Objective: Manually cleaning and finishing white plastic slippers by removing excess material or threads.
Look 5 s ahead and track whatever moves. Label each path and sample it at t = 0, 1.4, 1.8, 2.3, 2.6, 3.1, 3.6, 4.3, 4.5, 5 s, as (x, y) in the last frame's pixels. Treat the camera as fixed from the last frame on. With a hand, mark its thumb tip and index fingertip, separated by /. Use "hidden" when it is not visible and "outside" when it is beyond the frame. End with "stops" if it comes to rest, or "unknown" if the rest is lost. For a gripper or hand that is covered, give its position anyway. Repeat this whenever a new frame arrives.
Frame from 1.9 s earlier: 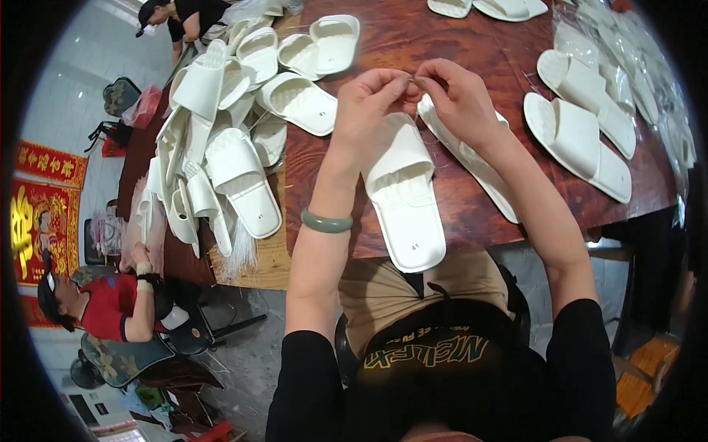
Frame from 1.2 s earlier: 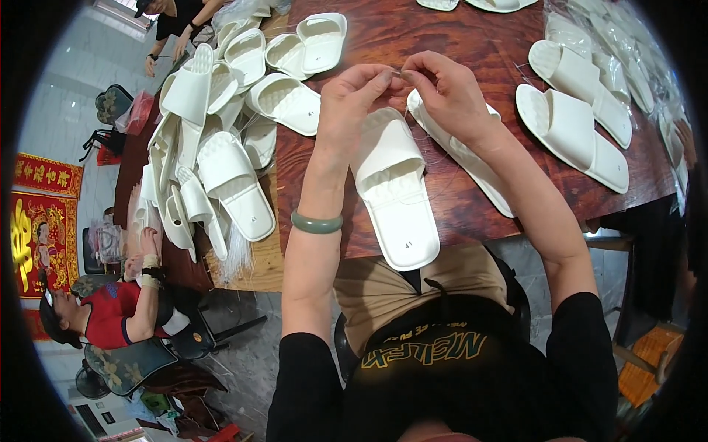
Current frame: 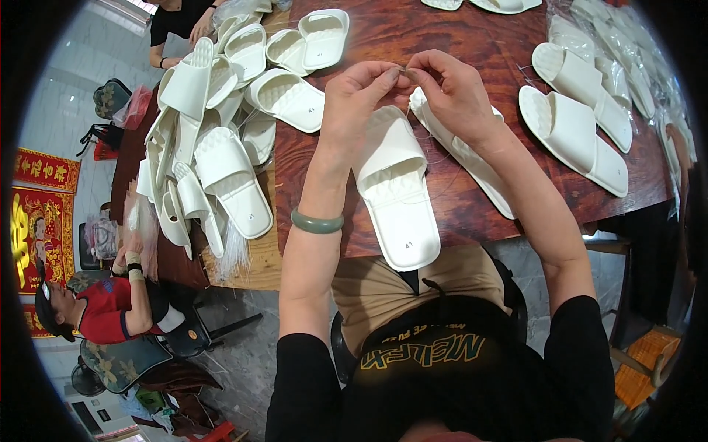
pair of white plastic slippers: (421, 171) (421, 171) (421, 171) (421, 171) (437, 157) (407, 180) (142, 120) (176, 104) (184, 87) (175, 85)
thin needle-like trimming tool: (403, 71) (395, 76) (431, 45) hidden hidden hidden hidden hidden hidden hidden
left hand: (393, 71)/(402, 70) (393, 75)/(398, 76) (234, 3)/(251, 6) (446, 162)/(398, 164) (464, 129)/(437, 136) (411, 150)/(402, 156) (126, 113)/(126, 119) (180, 101)/(173, 106) (164, 110)/(159, 109) (276, 229)/(275, 194)
right hand: (416, 71)/(415, 65) (407, 75)/(406, 64) (436, 44)/(430, 48) (440, 40)/(430, 40) (445, 35)/(435, 37) (479, 34)/(470, 38) (450, 60)/(445, 70) (451, 78)/(450, 85) (436, 76)/(436, 79) (552, 131)/(554, 121)

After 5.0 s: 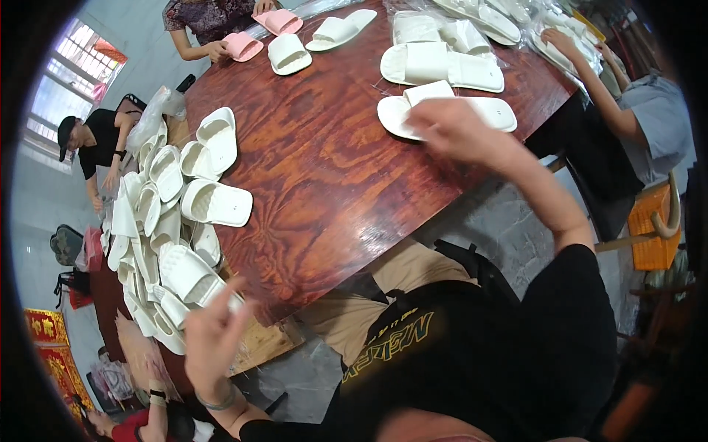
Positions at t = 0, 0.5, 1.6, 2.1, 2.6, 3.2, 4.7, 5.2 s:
pair of white plastic slippers: (445, 91) (432, 98) (350, 195) (334, 199) (334, 199) (334, 199) (342, 206) (346, 201)
left hand: (244, 304)/(233, 281) (384, 267)/(374, 246) (307, 228)/(276, 201) (304, 235)/(245, 195) (321, 233)/(255, 190) (300, 279)/(303, 280) (313, 217)/(315, 229) (321, 214)/(320, 224)
right hand: (414, 126)/(412, 117) (429, 94)/(435, 87) (354, 119)/(349, 113) (292, 234)/(278, 223) (302, 230)/(292, 224) (302, 213)/(307, 207) (310, 178)/(301, 179) (309, 178)/(301, 178)

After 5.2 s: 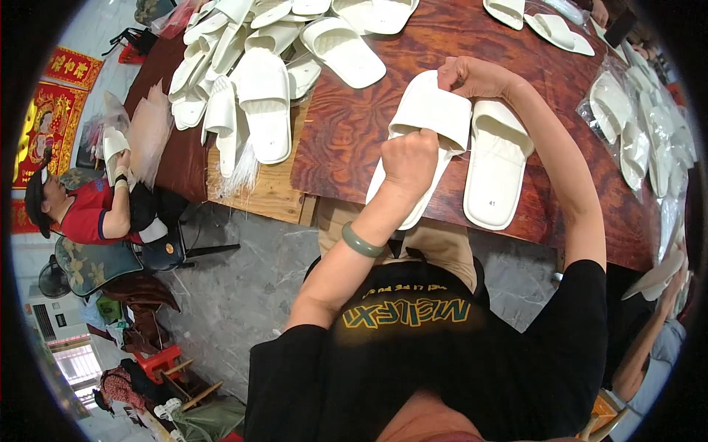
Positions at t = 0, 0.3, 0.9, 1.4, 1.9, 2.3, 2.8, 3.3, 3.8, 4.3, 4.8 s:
left hand: (430, 139)/(422, 146) (427, 135)/(421, 139) (420, 128)/(407, 135) (421, 131)/(411, 138) (423, 129)/(411, 138) (425, 132)/(407, 142) (422, 133)/(413, 138) (424, 133)/(415, 138) (423, 136)/(414, 140) (422, 137)/(413, 141) (428, 139)/(418, 142)
right hand: (447, 104)/(439, 98) (446, 105)/(439, 98) (449, 79)/(449, 80) (450, 91)/(445, 90) (427, 198)/(425, 191) (435, 191)/(436, 181) (446, 177)/(440, 163) (478, 98)/(480, 94) (475, 94)/(478, 91) (478, 103)/(483, 99) (484, 89)/(493, 88)

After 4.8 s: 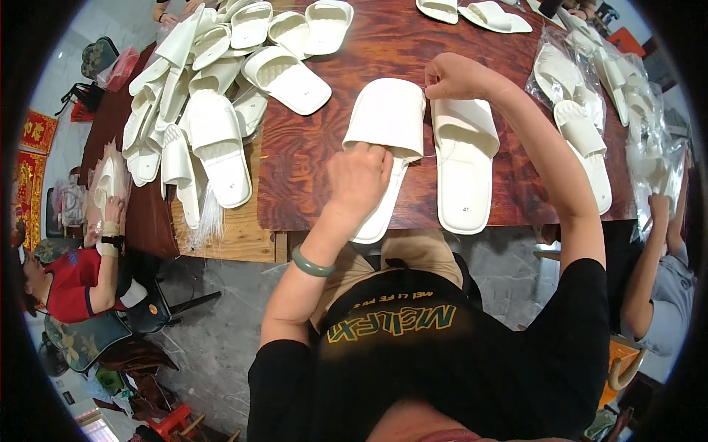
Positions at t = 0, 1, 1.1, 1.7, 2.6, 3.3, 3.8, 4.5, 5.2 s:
thin needle-like trimming tool: hidden (418, 61) (417, 59) hidden hidden hidden (403, 66) (427, 53) (420, 61)
left hand: (387, 153)/(377, 158) (408, 64)/(412, 55) (405, 63)/(410, 55) (453, 81)/(452, 91) (446, 68)/(447, 77) (363, 54)/(372, 55) (404, 73)/(404, 52) (403, 57)/(409, 60) (405, 58)/(414, 65)
right hand: (433, 92)/(441, 89) (424, 202)/(427, 191) (425, 203)/(427, 193) (465, 201)/(462, 182) (469, 150)/(471, 141) (414, 70)/(406, 70) (411, 66)/(406, 68) (441, 57)/(433, 58) (425, 66)/(425, 64)

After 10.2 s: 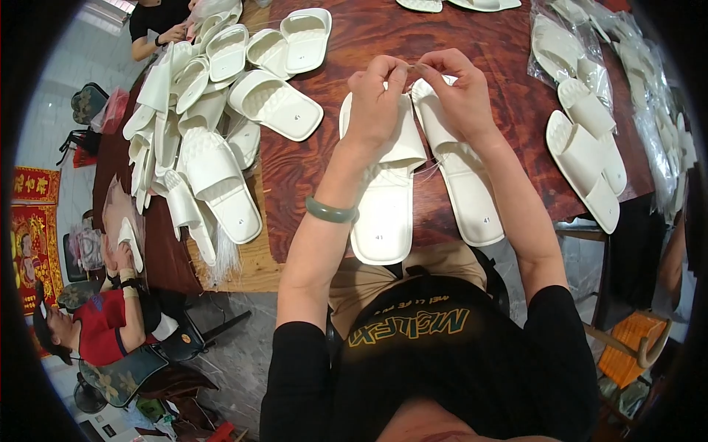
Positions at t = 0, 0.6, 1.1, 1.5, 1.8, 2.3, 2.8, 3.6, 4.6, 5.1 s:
pair of white plastic slippers: (421, 168) (421, 168) (421, 168) (421, 168) (421, 168) (421, 168) (421, 168) (423, 149) (268, 129) (145, 136)
thin needle-like trimming tool: (412, 67) (416, 65) (406, 69) (398, 72) hidden hidden hidden hidden hidden hidden
left hand: (403, 67)/(407, 73) (404, 68)/(405, 72) (381, 75)/(387, 71) (389, 69)/(395, 73) (388, 74)/(392, 68) (408, 61)/(409, 61) (339, 23)/(348, 26) (464, 161)/(426, 160) (253, 153)/(253, 154) (140, 133)/(139, 139)
right hand: (421, 69)/(421, 64) (422, 68)/(422, 66) (398, 71)/(401, 64) (406, 73)/(411, 70) (403, 71)/(408, 64) (439, 61)/(436, 56) (445, 46)/(436, 44) (445, 49)/(437, 43) (478, 41)/(472, 36) (447, 57)/(442, 58)

